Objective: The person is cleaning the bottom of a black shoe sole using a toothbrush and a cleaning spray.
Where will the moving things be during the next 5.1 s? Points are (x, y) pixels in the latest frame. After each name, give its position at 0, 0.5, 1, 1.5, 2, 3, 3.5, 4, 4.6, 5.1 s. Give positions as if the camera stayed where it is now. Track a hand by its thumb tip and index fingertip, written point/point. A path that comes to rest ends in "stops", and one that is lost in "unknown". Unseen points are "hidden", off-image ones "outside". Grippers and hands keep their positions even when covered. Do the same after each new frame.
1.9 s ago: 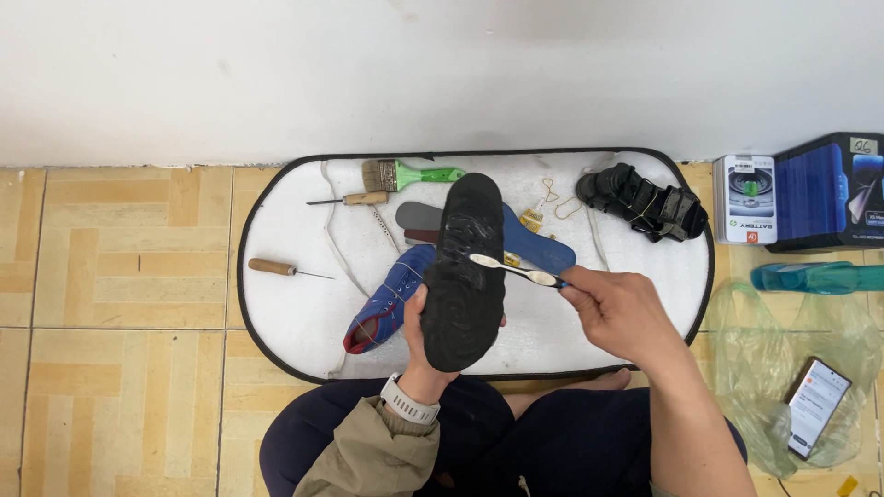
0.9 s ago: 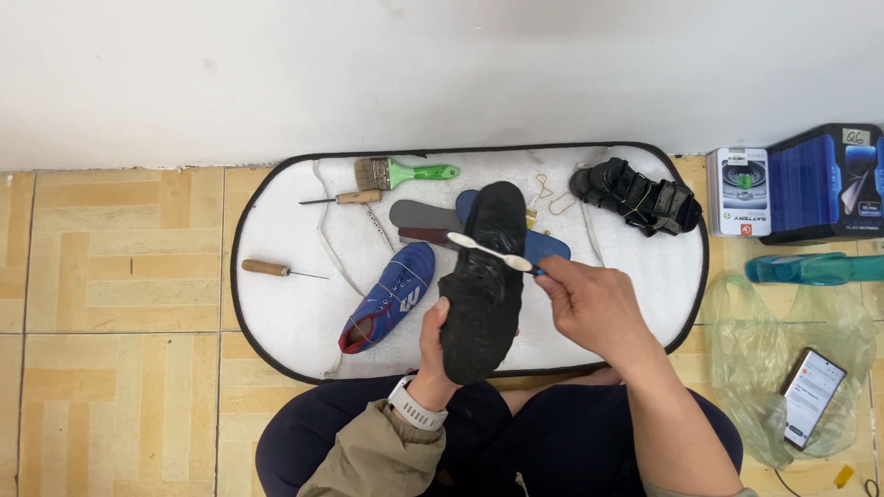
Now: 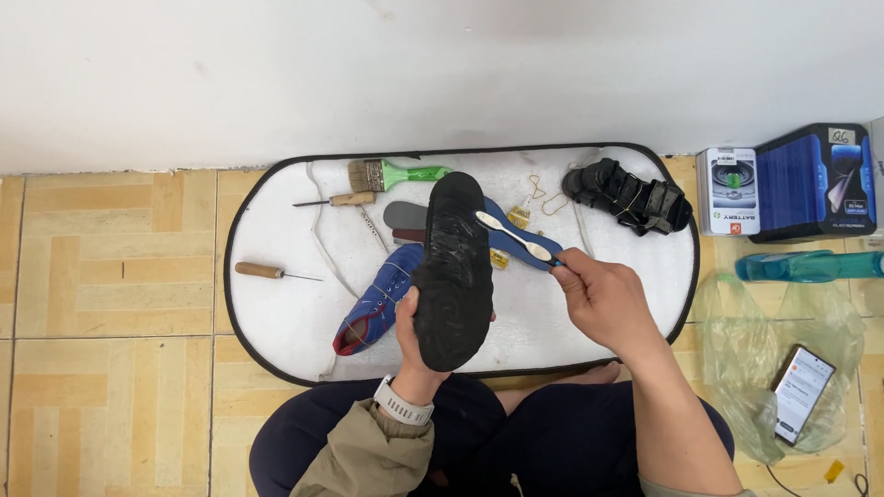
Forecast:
black shoe with swirl-patterned sole: (454, 272) (451, 272) (482, 286) (465, 280) (476, 283) (459, 276) (456, 273) (448, 272) (432, 266) (451, 275)
white and blue toothbrush: (533, 248) (530, 268) (515, 248) (532, 241) (541, 243) (526, 248) (516, 259) (508, 276) (497, 298) (543, 212)
left hand: (409, 272)/(462, 266) (407, 279)/(466, 272) (443, 291)/(485, 284) (423, 278)/(469, 270) (439, 283)/(479, 278) (417, 279)/(482, 281) (416, 275)/(478, 278) (408, 270)/(463, 276) (389, 274)/(446, 267) (420, 272)/(476, 278)
right hand: (559, 264)/(555, 279) (558, 278)/(561, 297) (538, 265)/(538, 278) (558, 259)/(556, 270) (566, 261)/(566, 274) (546, 262)/(549, 270) (542, 272)/(543, 282) (533, 283)/(540, 305) (525, 299)/(522, 314) (565, 233)/(563, 236)

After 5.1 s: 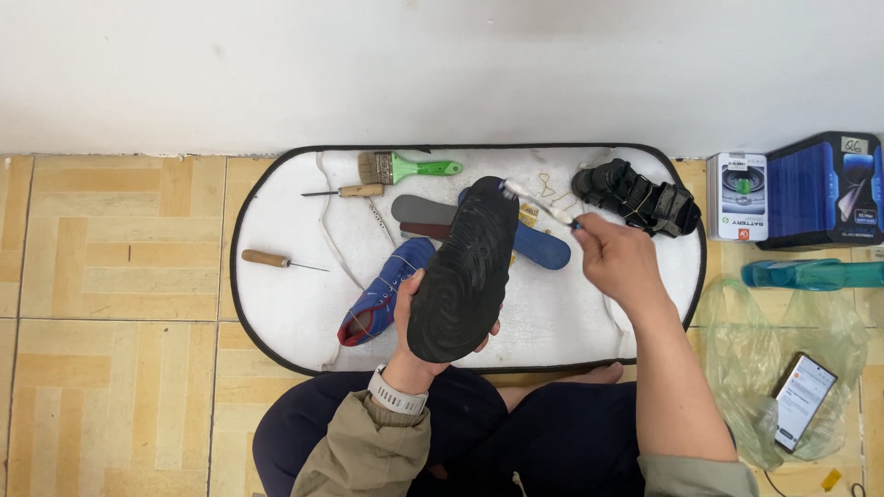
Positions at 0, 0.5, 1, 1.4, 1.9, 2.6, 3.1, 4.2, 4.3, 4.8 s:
black shoe with swirl-patterned sole: (464, 271) (460, 269) (458, 267) (469, 271) (472, 274) (471, 271) (470, 271) (487, 283) (489, 287) (488, 311)
white and blue toothbrush: (555, 211) (563, 209) (535, 265) (533, 265) (514, 259) (542, 218) (551, 215) (522, 241) (521, 246) (501, 269)
left hand: (433, 266)/(488, 274) (418, 263)/(475, 274) (415, 264)/(470, 271) (430, 260)/(475, 265) (432, 264)/(473, 267) (431, 281)/(465, 266) (433, 274)/(476, 258) (470, 295)/(466, 261) (486, 306)/(482, 268) (505, 342)/(494, 279)
right hand: (578, 233)/(575, 236) (585, 228)/(579, 230) (553, 275)/(548, 270) (551, 274)/(541, 273) (535, 273)/(532, 279) (555, 248)/(547, 251) (563, 236)/(555, 241) (537, 262)/(539, 300) (538, 259)/(540, 303) (527, 282)/(509, 286)

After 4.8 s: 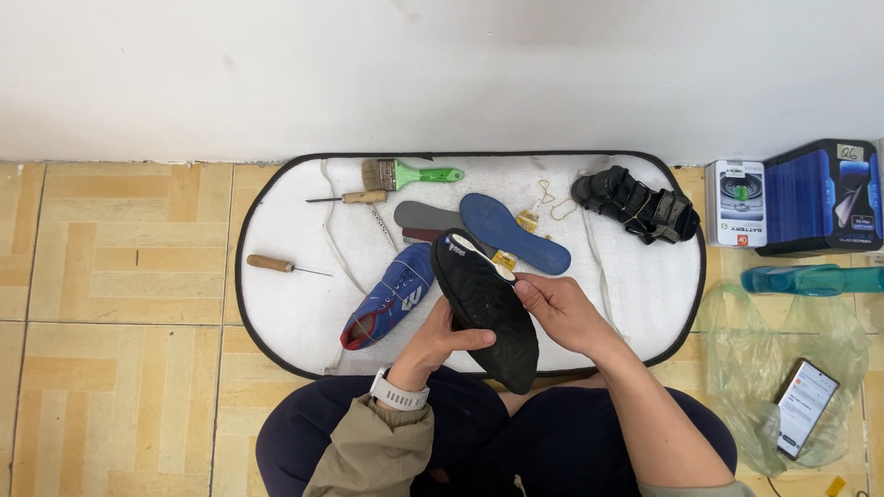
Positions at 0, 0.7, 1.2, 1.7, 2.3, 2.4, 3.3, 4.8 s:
black shoe with swirl-patterned sole: (486, 311) (473, 305) (480, 309) (474, 307) (473, 305) (473, 308) (477, 312) (443, 285)
white and blue toothbrush: (500, 271) (492, 286) (510, 247) (493, 286) (497, 286) (516, 259) (507, 273) (496, 265)
left hand: (503, 340)/(493, 279) (494, 326)/(489, 281) (497, 332)/(495, 294) (494, 324)/(490, 282) (490, 324)/(480, 271) (487, 326)/(479, 275) (482, 324)/(480, 270) (403, 271)/(420, 306)
right hand: (525, 283)/(508, 287) (513, 291)/(517, 298) (528, 263)/(535, 271) (513, 295)/(519, 303) (514, 292)/(523, 300) (533, 269)/(541, 275) (523, 271)/(526, 277) (511, 274)/(514, 280)

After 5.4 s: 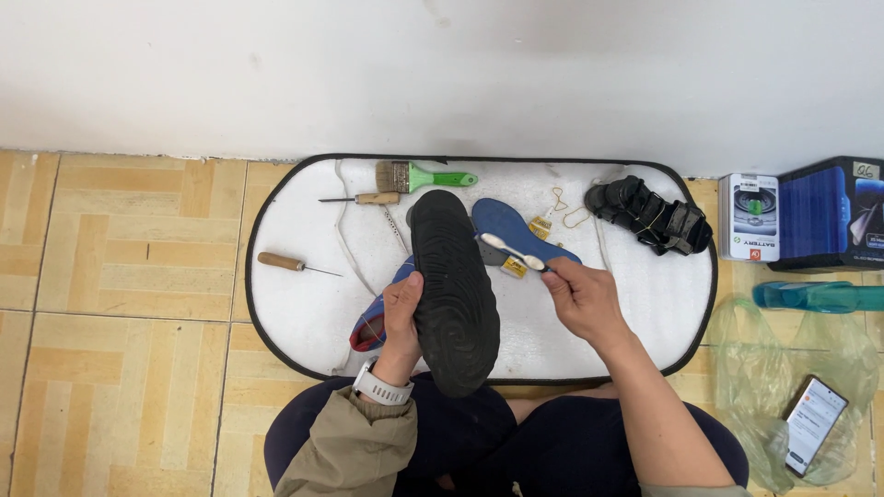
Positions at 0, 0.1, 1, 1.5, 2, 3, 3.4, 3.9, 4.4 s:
black shoe with swirl-patterned sole: (454, 293) (459, 296) (460, 293) (482, 314) (477, 311) (468, 300) (468, 298) (465, 297) (479, 312)
white and blue toothbrush: (532, 261) (522, 262) (534, 268) (527, 269) (510, 269) (519, 277) (518, 274) (529, 279) (532, 282)
left hand: (415, 267)/(432, 304) (422, 266)/(434, 305) (426, 264)/(435, 305) (462, 281)/(460, 319) (452, 279)/(453, 317) (432, 273)/(443, 296) (427, 276)/(441, 297) (426, 273)/(439, 297) (447, 276)/(455, 301)
right hand: (546, 267)/(546, 279) (538, 271)/(541, 283) (552, 275)/(561, 291) (541, 274)/(552, 290) (525, 277)/(532, 291) (537, 285)/(544, 302) (535, 281)/(547, 298) (546, 282)/(556, 304) (551, 281)/(557, 303)

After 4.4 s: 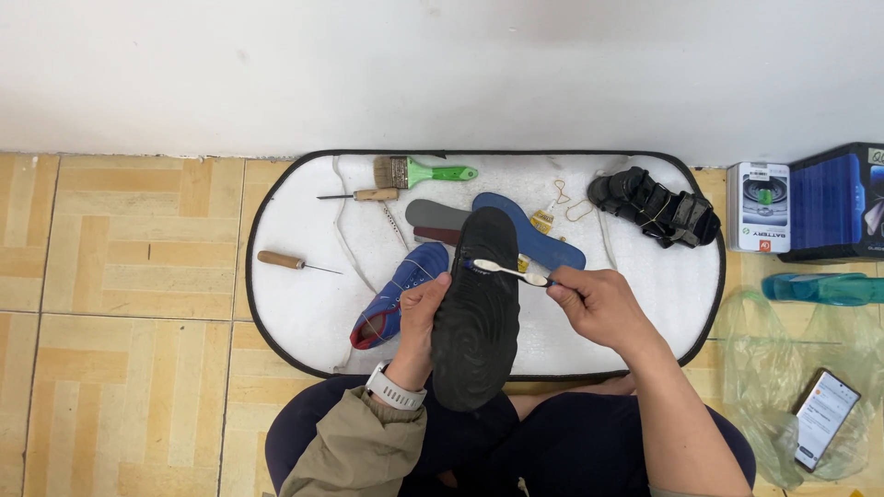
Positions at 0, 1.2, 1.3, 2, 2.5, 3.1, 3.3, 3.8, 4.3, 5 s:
white and blue toothbrush: (532, 279) (543, 278) (556, 250) (551, 278) (551, 270) (551, 269) (551, 269) (550, 269) (536, 277) (548, 252)
right hand: (551, 278)/(558, 300) (555, 276)/(554, 284) (572, 260)/(570, 271) (566, 277)/(568, 293) (567, 271)/(571, 289) (566, 270)/(572, 290) (566, 270)/(572, 290) (568, 268)/(575, 289) (554, 281)/(557, 291) (566, 259)/(568, 278)

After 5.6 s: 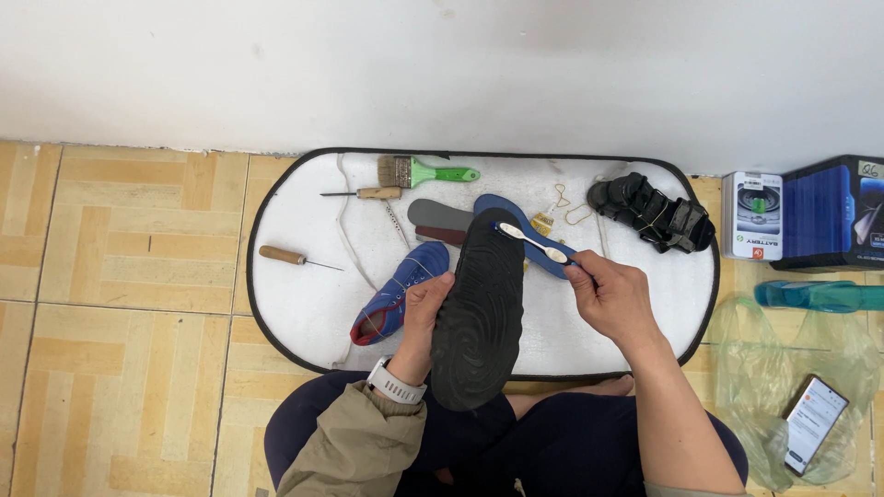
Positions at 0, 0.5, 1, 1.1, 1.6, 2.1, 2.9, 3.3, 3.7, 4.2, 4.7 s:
black shoe with swirl-patterned sole: (479, 309) (480, 309) (478, 307) (479, 308) (484, 311) (486, 313) (479, 311) (479, 313) (473, 306) (463, 294) (447, 290)
white and blue toothbrush: (551, 253) (550, 252) (536, 296) (530, 295) (535, 281) (540, 266) (543, 291) (562, 255) (540, 270) (544, 272) (554, 264)
left hand: (447, 275)/(457, 292) (448, 274)/(458, 293) (446, 276)/(457, 295) (447, 275)/(456, 296) (452, 276)/(458, 305) (456, 280)/(462, 307) (444, 275)/(450, 305) (446, 276)/(451, 308) (436, 276)/(446, 300) (418, 271)/(432, 297) (398, 272)/(413, 283)
right hand: (569, 260)/(572, 276) (568, 260)/(572, 276) (552, 292)/(556, 311) (546, 292)/(553, 311) (552, 278)/(554, 290) (556, 271)/(558, 278) (551, 289)/(551, 290) (577, 265)/(575, 265) (559, 273)/(557, 281) (564, 276)/(565, 288) (576, 271)/(576, 287)

